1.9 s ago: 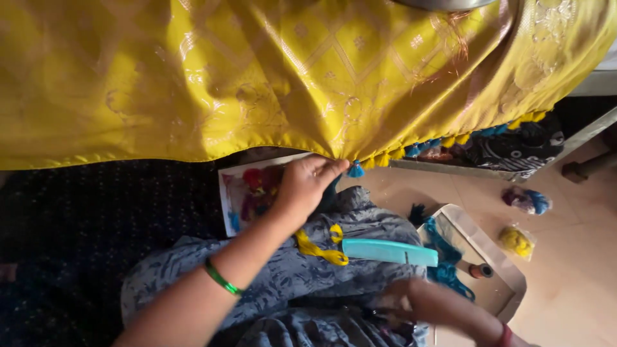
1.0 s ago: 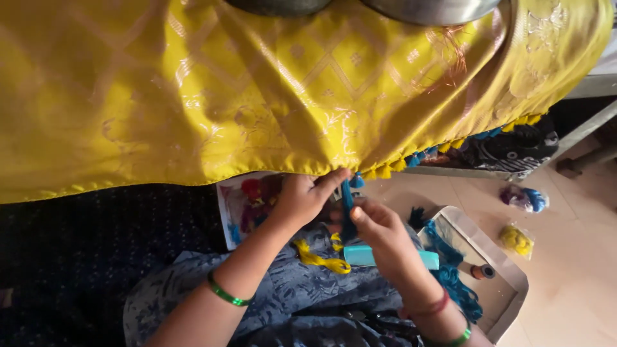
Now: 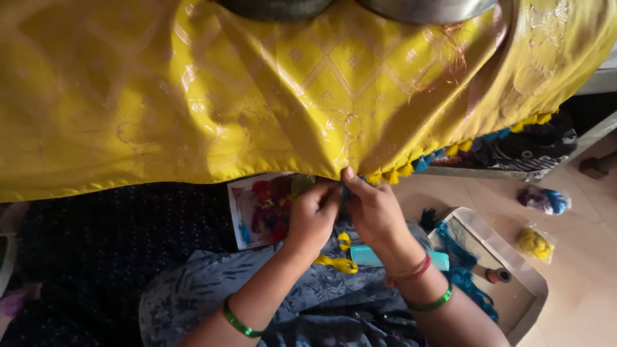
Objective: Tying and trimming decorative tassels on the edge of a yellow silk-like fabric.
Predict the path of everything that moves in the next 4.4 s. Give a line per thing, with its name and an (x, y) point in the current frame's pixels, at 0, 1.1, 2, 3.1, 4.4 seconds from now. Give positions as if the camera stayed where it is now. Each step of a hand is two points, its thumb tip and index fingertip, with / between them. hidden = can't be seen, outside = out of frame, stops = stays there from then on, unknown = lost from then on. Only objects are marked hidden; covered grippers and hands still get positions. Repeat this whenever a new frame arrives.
yellow silk fabric with tassels: (313, 98) (310, 92) (310, 94) (293, 96) (279, 87)
left hand: (338, 189)/(342, 187) (343, 179)/(347, 184) (349, 181)/(355, 182) (340, 167)/(347, 172) (335, 180)/(340, 183)
right hand: (350, 171)/(340, 162) (346, 192)/(336, 197) (363, 221)/(355, 217) (384, 244)/(382, 210) (329, 180)/(316, 175)

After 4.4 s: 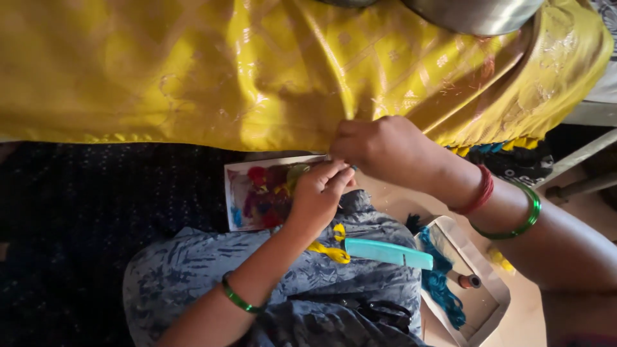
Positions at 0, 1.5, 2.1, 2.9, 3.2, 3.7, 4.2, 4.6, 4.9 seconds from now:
short bundle of blue thread: hidden (342, 206) (349, 199) (360, 188) (358, 202) (357, 192) (364, 196) (372, 200) (362, 202)
yellow silk fabric with tassels: (310, 75) (325, 86) (336, 82) (335, 86) (336, 84) (342, 81) (344, 83) (341, 80) (336, 83)
left hand: (350, 173)/(353, 177) (354, 185)/(355, 187) (351, 178)/(352, 173) (362, 192)/(349, 184) (364, 181)/(351, 179) (357, 173)/(351, 172) (368, 185)/(367, 177) (365, 184)/(361, 179) (353, 182)/(349, 174)
right hand: (350, 170)/(338, 164) (361, 176)/(358, 164) (353, 164)/(347, 160) (367, 176)/(363, 176) (365, 175)/(364, 177) (370, 178)/(369, 176) (380, 189)/(379, 183) (380, 178)/(377, 163) (372, 185)/(362, 170)

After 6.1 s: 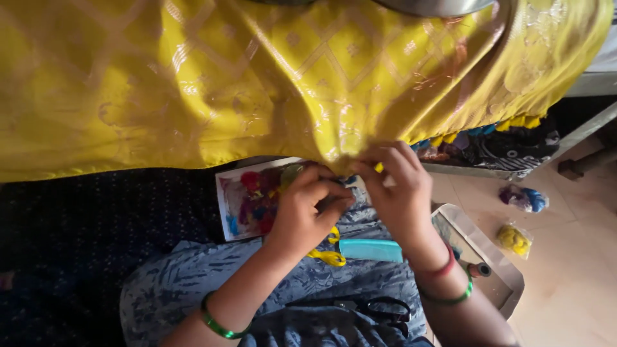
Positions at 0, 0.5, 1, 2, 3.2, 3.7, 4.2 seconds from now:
black-handled metal scissors: (362, 306) (362, 306) (362, 306) (362, 306) (362, 306) (362, 306) (472, 317)
short bundle of blue thread: hidden (337, 193) (337, 193) (325, 196) (331, 189) (332, 186) (335, 173)
yellow silk fabric with tassels: (307, 83) (315, 81) (305, 74) (289, 85) (312, 72) stops
left hand: (350, 203)/(346, 196) (336, 174)/(347, 156) (317, 160)/(312, 162) (325, 170)/(326, 174) (324, 177)/(321, 178) (328, 176)/(323, 174) (334, 163)/(330, 166)
right hand: (357, 166)/(359, 164) (364, 186)/(361, 177) (365, 179)/(345, 174) (341, 173)/(337, 157) (367, 185)/(363, 180) (395, 321)/(382, 308) (464, 298)/(468, 297)

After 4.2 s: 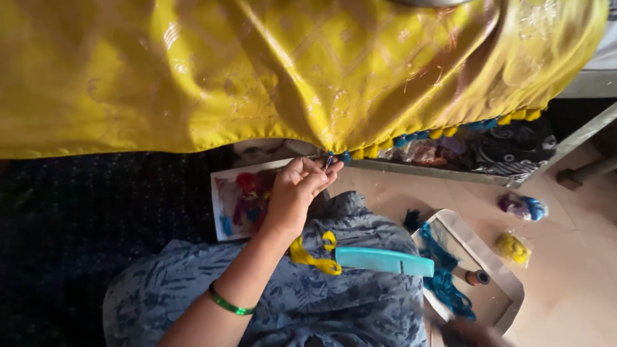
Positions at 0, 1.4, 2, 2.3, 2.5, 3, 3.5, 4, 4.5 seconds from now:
black-handled metal scissors: (453, 335) (405, 198) (373, 180) (383, 227) (365, 298) (363, 307) (361, 314) stops
short bundle of blue thread: (324, 183) (314, 194) (312, 193) (286, 203) (268, 233) (223, 308) (361, 190) (398, 228) (371, 235)
yellow silk fabric with tassels: (304, 73) (283, 76) (278, 74) (278, 90) (278, 90) (278, 90) (278, 90) (332, 89) (303, 87)
left hand: (324, 174)/(319, 176) (321, 172)/(329, 172) (317, 171)/(326, 176) (292, 189)/(302, 196) (261, 266)/(270, 277) (199, 309)/(216, 310) (287, 180)/(284, 150) (344, 158)/(352, 158) (307, 152)/(321, 160)
right hand: (452, 316)/(457, 315) (431, 240)/(440, 212) (398, 221)/(412, 191) (417, 255)/(415, 244) (405, 318)/(395, 299) (273, 286)/(259, 281) (382, 193)/(382, 186) (395, 225)/(396, 216) (391, 206)/(391, 200)

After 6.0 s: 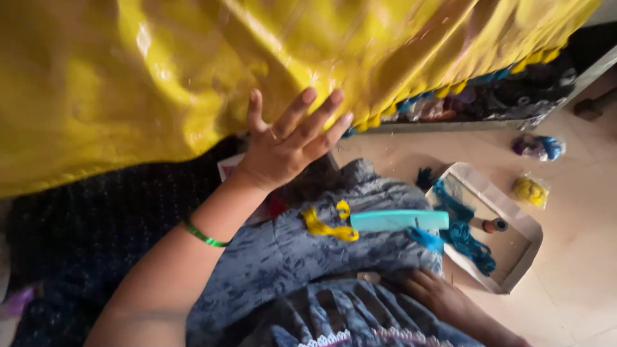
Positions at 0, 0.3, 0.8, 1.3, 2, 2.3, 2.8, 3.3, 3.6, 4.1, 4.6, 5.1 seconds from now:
black-handled metal scissors: (382, 280) (436, 291) (486, 137) (440, 113) (439, 112) (461, 108) (492, 91) (442, 110) (441, 110) (434, 117) (446, 113) (481, 87)
yellow silk fabric with tassels: (304, 66) (297, 55) (263, 42) (246, 38) (248, 42) (248, 46) (248, 43) (249, 44) (249, 44) (256, 48) stops
left hand: (317, 128)/(339, 121) (333, 147)/(333, 149) (326, 114)/(339, 98) (323, 106)/(336, 95) (323, 110)/(333, 101) (323, 106)/(333, 98) (316, 105)/(326, 95) (308, 105)/(318, 99) (315, 108)/(322, 104) (312, 108)/(320, 104) (314, 109)/(321, 105) (315, 113)/(318, 107)
right hand: (417, 302)/(401, 284) (469, 309)/(454, 294) (489, 206)/(512, 165) (471, 181)/(498, 143) (482, 168)/(499, 141) (486, 176)/(510, 134) (498, 155)/(522, 129) (478, 173)/(493, 121) (478, 169)/(499, 131) (470, 179)/(484, 139) (482, 170)/(500, 134) (499, 162)/(519, 112)

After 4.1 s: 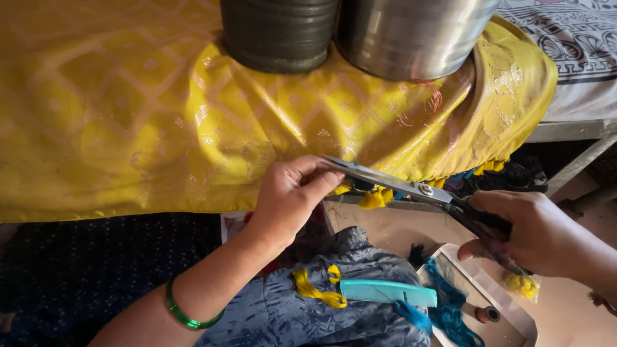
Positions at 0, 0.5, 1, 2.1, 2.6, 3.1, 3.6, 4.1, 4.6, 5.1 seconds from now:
black-handled metal scissors: (436, 195) (445, 193) (472, 176) (452, 181) outside outside stops
short bundle of blue thread: (414, 317) (414, 317) (414, 317) (414, 317) (414, 317) (404, 304) (394, 290) hidden hidden hidden
yellow silk fabric with tassels: (294, 123) (295, 125) (293, 121) (293, 118) (315, 139) (314, 165) (321, 149) (294, 150) (294, 146) (286, 144)
left hand: (338, 176)/(344, 173) (340, 176)/(345, 174) (339, 180)/(342, 175) (337, 177)/(346, 170) (325, 228)/(322, 210) (336, 192)/(342, 197) (314, 205)/(327, 209) (315, 223)/(320, 221) (319, 224)/(321, 215) (313, 212)/(326, 209)
right hand: (466, 252)/(476, 218) (476, 245)/(489, 215) (490, 240)/(503, 199) (479, 235)/(493, 217) outside (394, 311)/(387, 303) (380, 285)/(378, 278) (333, 235)/(329, 235) (330, 233)/(331, 229) (329, 240)/(327, 237)

